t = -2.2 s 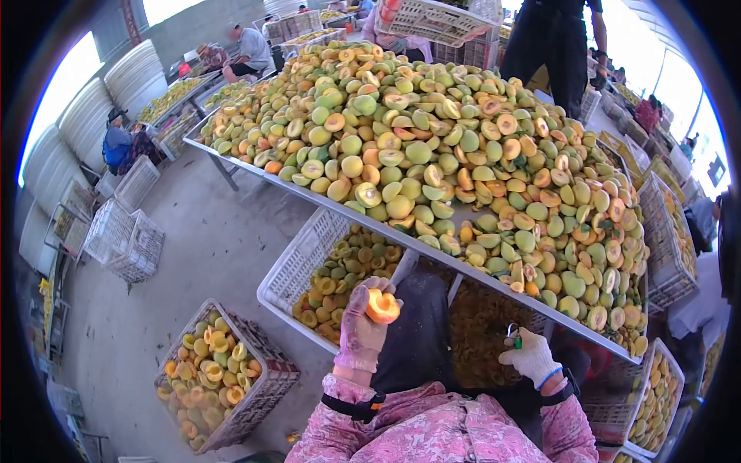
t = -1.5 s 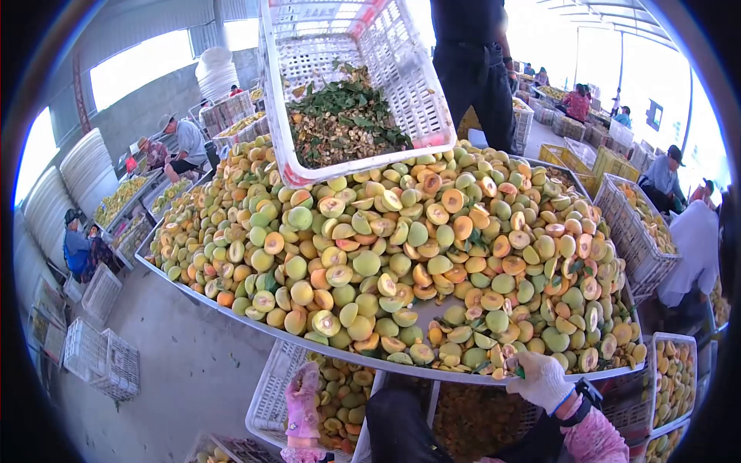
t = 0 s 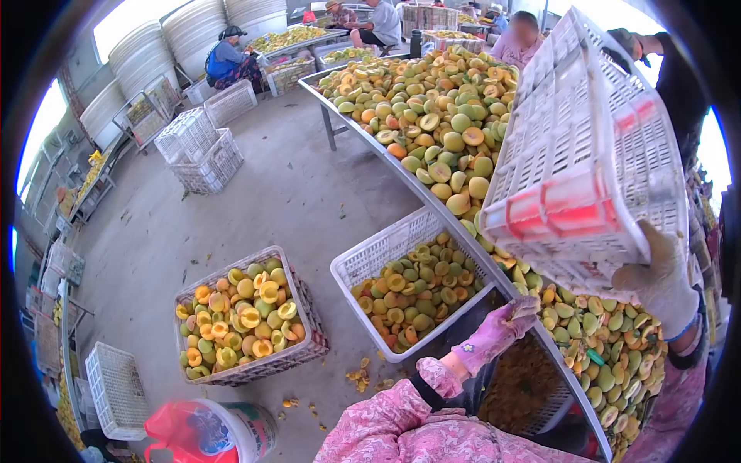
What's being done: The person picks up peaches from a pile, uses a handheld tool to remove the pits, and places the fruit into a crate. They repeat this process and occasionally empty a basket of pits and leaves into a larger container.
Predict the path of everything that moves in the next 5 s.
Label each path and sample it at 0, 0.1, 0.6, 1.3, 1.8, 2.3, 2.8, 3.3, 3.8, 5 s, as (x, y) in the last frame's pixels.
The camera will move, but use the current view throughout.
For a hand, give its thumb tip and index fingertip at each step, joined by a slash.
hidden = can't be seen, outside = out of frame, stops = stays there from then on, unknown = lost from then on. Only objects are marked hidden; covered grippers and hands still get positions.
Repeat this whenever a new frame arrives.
white crate of pits and leaves: (585, 174) (591, 183) (600, 203) (538, 200) (545, 227) (534, 227) (546, 245) (623, 254) (530, 262) (503, 209)
left hand: (531, 317)/(535, 301) (533, 321)/(536, 305) (497, 316)/(499, 304) (457, 322)/(461, 313) (411, 309)/(403, 286) (409, 293)/(408, 281) (464, 320)/(470, 310) (476, 341)/(478, 330) (462, 349)/(465, 339) (475, 320)/(480, 314)
right hand: (624, 274)/(623, 230) (608, 299)/(607, 264) (544, 331)/(538, 300) (562, 271)/(560, 230) (639, 151)/(648, 131) (660, 204)/(664, 167) (556, 382)/(548, 344) (594, 388)/(599, 374) (573, 396)/(585, 363) (457, 367)/(460, 326)

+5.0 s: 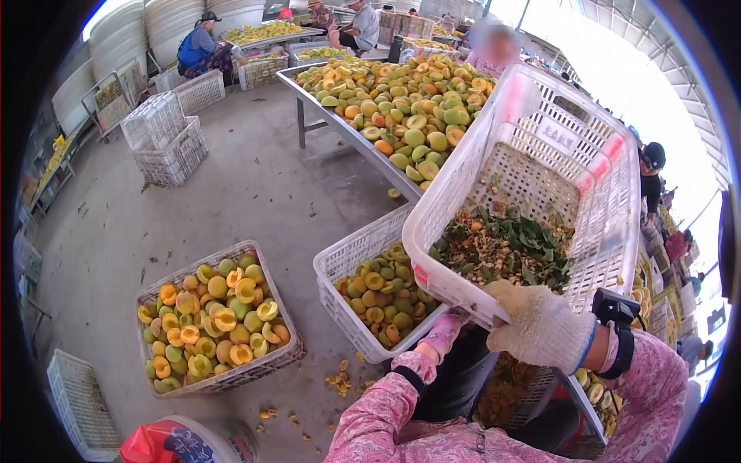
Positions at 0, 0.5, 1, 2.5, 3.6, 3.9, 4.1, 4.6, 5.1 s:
white crate of pits and leaves: (527, 203) (422, 198) (330, 200) (306, 196) stops
left hand: (467, 313)/(469, 308) (414, 329)/(413, 322) (363, 328)/(365, 321) (344, 293)/(346, 290) (332, 266)/(332, 262) (332, 276)/(334, 271) (335, 281)/(337, 277) (345, 291)/(345, 288) (382, 338)/(375, 332)
right hand: (498, 344)/(493, 308) (461, 361)/(445, 334) (380, 327)/(370, 319) (310, 163)/(302, 152) (312, 206)/(310, 194) (325, 240)/(316, 224) (321, 240)/(317, 226) (336, 259)/(328, 247) (468, 334)/(467, 315)

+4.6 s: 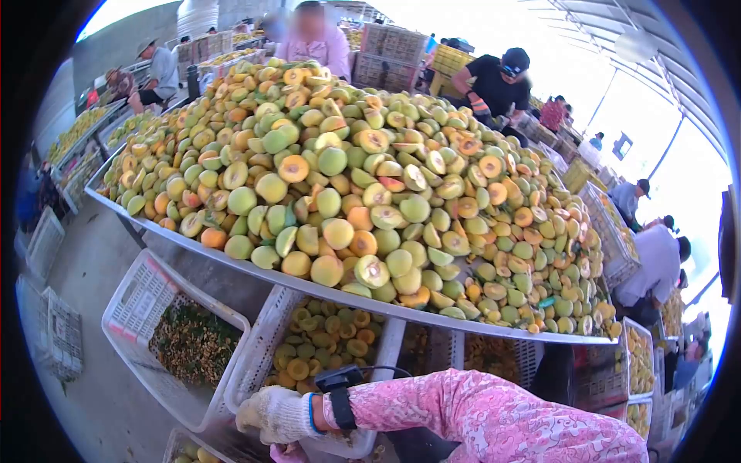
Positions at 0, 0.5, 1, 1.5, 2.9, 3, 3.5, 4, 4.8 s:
green-handled pitting tool: (544, 303) (544, 303) (528, 304) (516, 311) (525, 339) (512, 347) (509, 372) (485, 368) (483, 373)
yellow peach half: hidden hidden hidden hidden (545, 362) (533, 371) (518, 367) (501, 369) (509, 364)
left hand: (297, 433)/(293, 427) (367, 443)/(356, 440) (382, 445)/(355, 434) (421, 429)/(403, 418) (525, 345)/(534, 334) (514, 356)/(523, 343) (506, 349)/(514, 346) (494, 356)/(495, 346) (500, 355)/(500, 345)
right hand: (265, 433)/(246, 424) (469, 438)/(456, 426) (559, 313)/(557, 304) (551, 303)/(549, 298) (569, 356)/(548, 342) (548, 369)/(540, 348) (548, 383)/(537, 375) (516, 378)/(514, 364) (513, 379)/(516, 365)

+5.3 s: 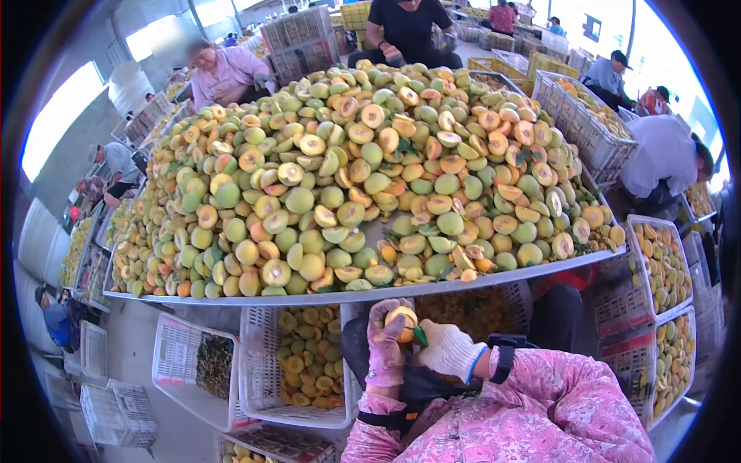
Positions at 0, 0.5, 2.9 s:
green-handled pitting tool: (419, 335) (402, 346) hidden
left hand: (400, 317)/(396, 306) (397, 319)/(391, 310) (394, 289)/(417, 280)
right hand: (415, 359)/(426, 336) (392, 377)/(397, 361) (425, 304)/(420, 301)

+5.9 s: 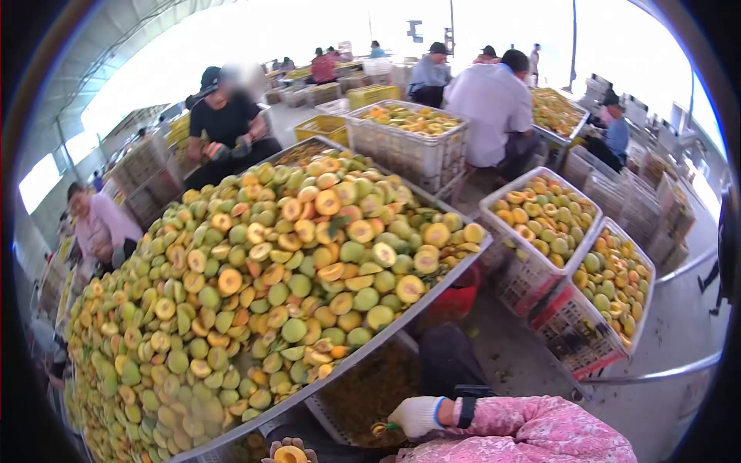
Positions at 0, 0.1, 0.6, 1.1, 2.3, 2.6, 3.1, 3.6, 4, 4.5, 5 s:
green-handled pitting tool: (389, 427) (369, 410) (227, 262) hidden (326, 421) (341, 433) (345, 449) (356, 417) (236, 331) (197, 326) (227, 361)
yellow peach half: (289, 455) outside hidden hidden hidden hidden hidden hidden hidden hidden hidden
yellow peach half: hidden hidden hidden hidden (305, 412) (321, 417) (333, 433) (262, 434) hidden hidden hidden
left hand: (263, 457)/(278, 437) outside/(250, 452) (218, 460)/(224, 448) unknown
right hand: (408, 439)/(398, 432) (383, 427)/(376, 416) (232, 271)/(228, 259) unknown

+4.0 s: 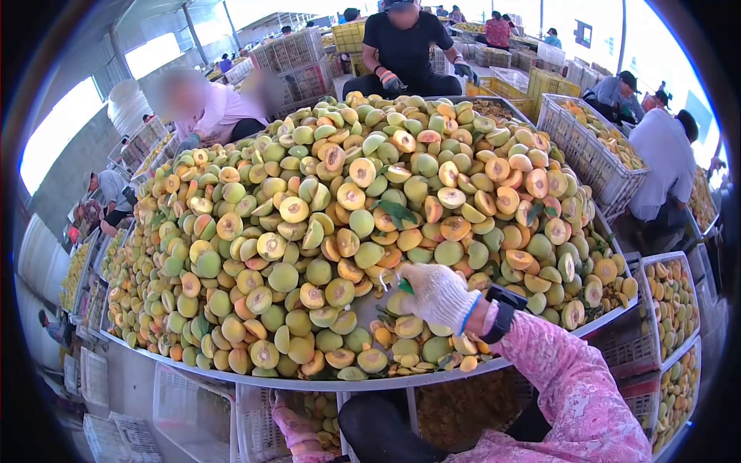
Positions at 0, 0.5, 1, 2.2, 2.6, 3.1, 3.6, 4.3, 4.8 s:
green-handled pitting tool: (402, 285) (334, 249) (390, 328) (413, 418) (404, 417) (405, 443) outside (457, 447) (368, 268)
yellow peach half: hidden hidden (361, 347) (395, 419) (391, 415) (399, 425) (411, 452) (366, 439) hidden
left hand: (278, 392)/(285, 382) (278, 401)/(283, 392) (326, 416)/(322, 385) (367, 404)/(395, 398) (372, 397)/(393, 396) (412, 421)/(410, 406) (398, 447)/(422, 435) (331, 427)/(359, 418) (281, 388)/(282, 381)
right hand: (405, 303)/(405, 284) (347, 255)/(345, 245) (360, 356)/(366, 325) (413, 433)/(411, 415) (409, 427)/(405, 416) outside/(404, 459) outside outside (377, 275)/(370, 262)

